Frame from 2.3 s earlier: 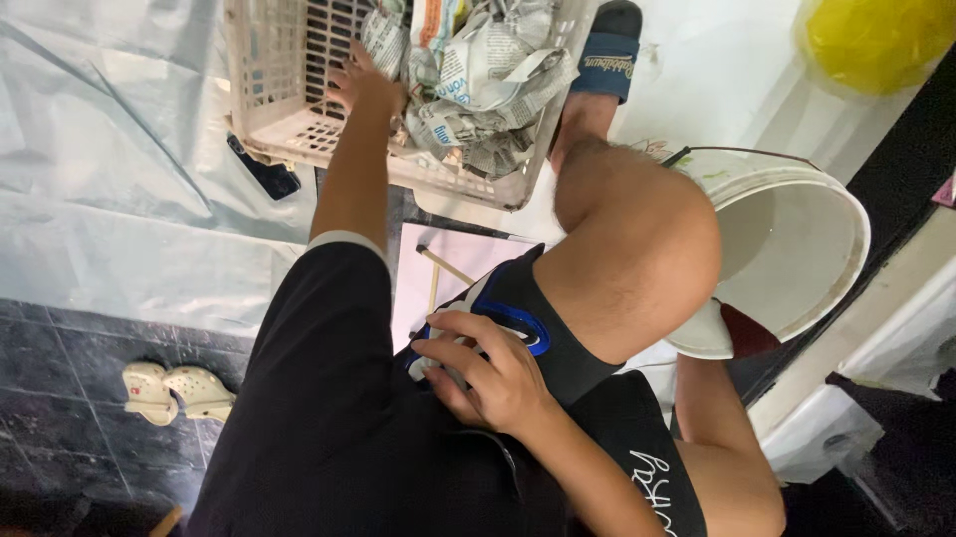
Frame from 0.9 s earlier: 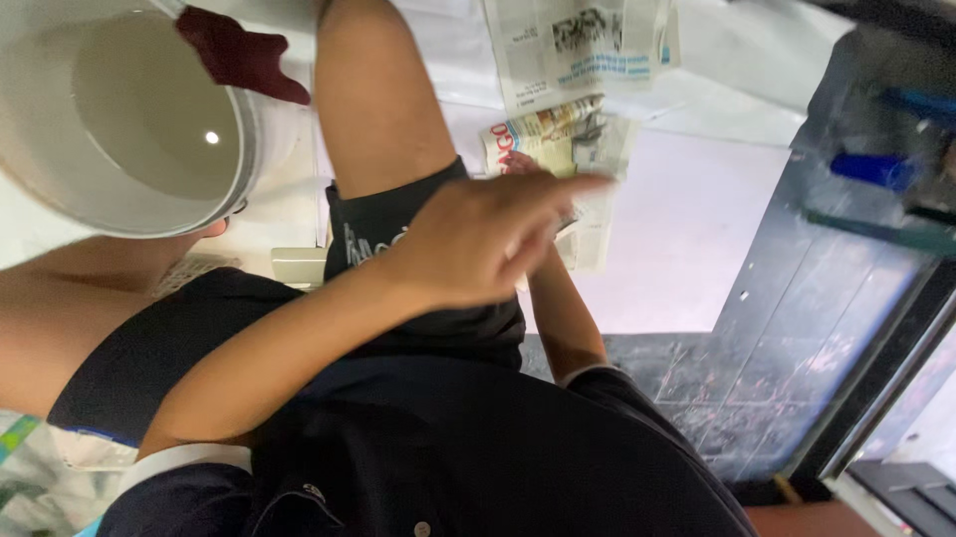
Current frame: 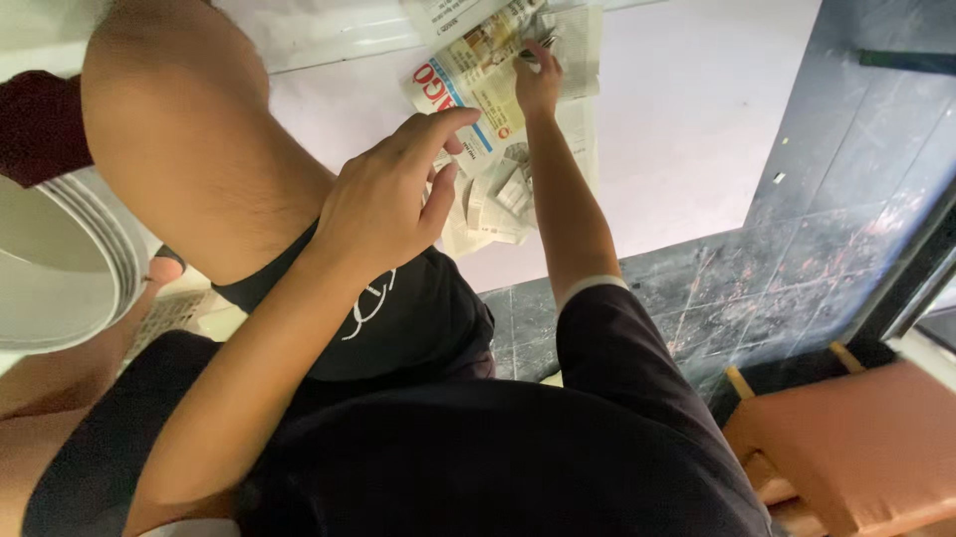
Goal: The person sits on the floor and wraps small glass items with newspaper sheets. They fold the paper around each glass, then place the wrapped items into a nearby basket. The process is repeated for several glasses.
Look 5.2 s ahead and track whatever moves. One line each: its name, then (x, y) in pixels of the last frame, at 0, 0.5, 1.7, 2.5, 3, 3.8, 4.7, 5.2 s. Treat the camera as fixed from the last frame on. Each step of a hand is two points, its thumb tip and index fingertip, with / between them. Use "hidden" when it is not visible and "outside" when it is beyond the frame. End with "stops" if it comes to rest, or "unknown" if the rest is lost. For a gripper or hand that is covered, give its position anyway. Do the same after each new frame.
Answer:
newspaper sheet with blue headline: (541, 33) (462, 121) outside outside outside hidden hidden hidden
left hand: (451, 170)/(471, 113) (440, 176)/(456, 126) outside outside outside (52, 415)/(64, 382) outside outside
right hand: (521, 51)/(531, 27) (532, 80)/(532, 56) outside outside outside (279, 156)/(280, 169) outside outside

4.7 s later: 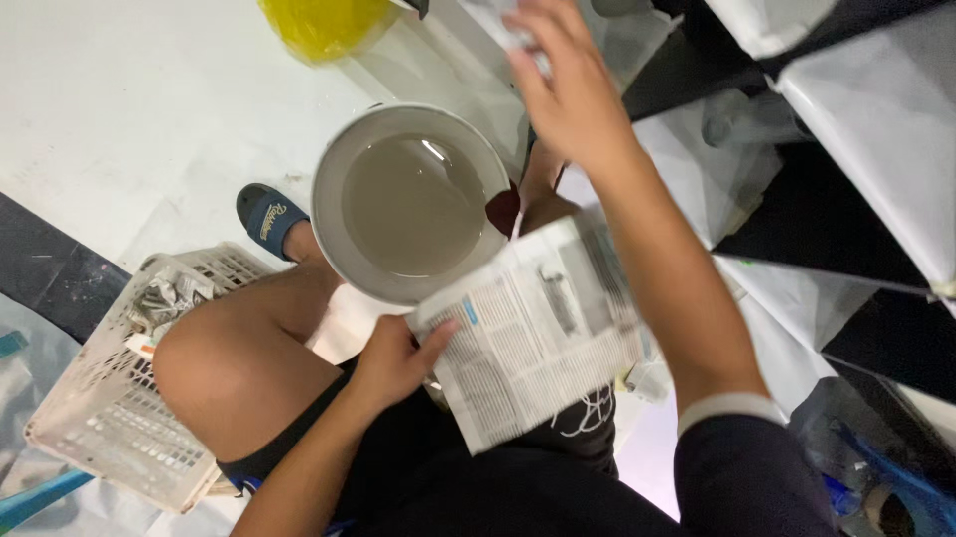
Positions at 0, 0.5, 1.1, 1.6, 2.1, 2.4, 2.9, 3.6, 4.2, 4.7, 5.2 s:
newspaper sheet with blue headline: (530, 328) (509, 328) (493, 297) (531, 358) (534, 378) (550, 391) (546, 433) (563, 469) (558, 466) (549, 425) (561, 385)
glass cup with colored stripes: hidden hidden (623, 161) (568, 399) (553, 374) (590, 355) (577, 340) (580, 385) (577, 392) (581, 363) hidden
left hand: (451, 327)/(451, 323) (439, 321)/(445, 318) (437, 337)/(451, 336) (483, 436)/(489, 420) (447, 416)/(446, 401) (496, 335)/(501, 323) (538, 358)/(531, 295) (551, 413)/(570, 353) (552, 416)/(574, 352) (533, 365)/(573, 324) (555, 379)/(578, 364)
right hand: (532, 67)/(531, 31) outside (631, 203)/(670, 204) (560, 439)/(562, 427) (565, 412)/(583, 394) (607, 388)/(613, 380) (593, 367)/(593, 361) (592, 452)/(591, 333) (573, 420)/(584, 366) (584, 362)/(601, 328) (586, 389)/(564, 317)

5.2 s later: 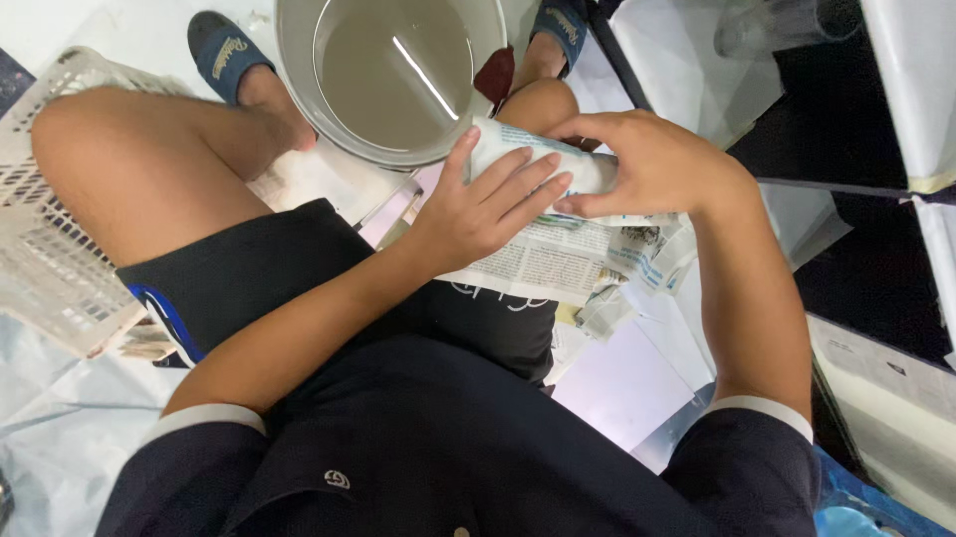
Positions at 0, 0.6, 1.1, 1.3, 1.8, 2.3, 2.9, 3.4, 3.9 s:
newspaper sheet with blue headline: (541, 209) (530, 225) (522, 255) (521, 256) (514, 266) (398, 276) (269, 287) (152, 324) (164, 275)
left hand: (535, 201)/(565, 172) (536, 254)/(539, 167) (500, 286)/(527, 230) (507, 278)/(522, 264) (482, 260)/(497, 205) (350, 286)/(381, 205) (198, 277)/(266, 247) (114, 350)/(131, 322) (94, 262)/(110, 274)
right hand: (566, 214)/(553, 142) (525, 245)/(553, 175) (509, 287)/(542, 218) (506, 291)/(543, 262) (552, 319)/(589, 219) (455, 352)/(472, 274) (325, 342)/(300, 296) (151, 412)/(94, 355) (162, 393)/(125, 381)

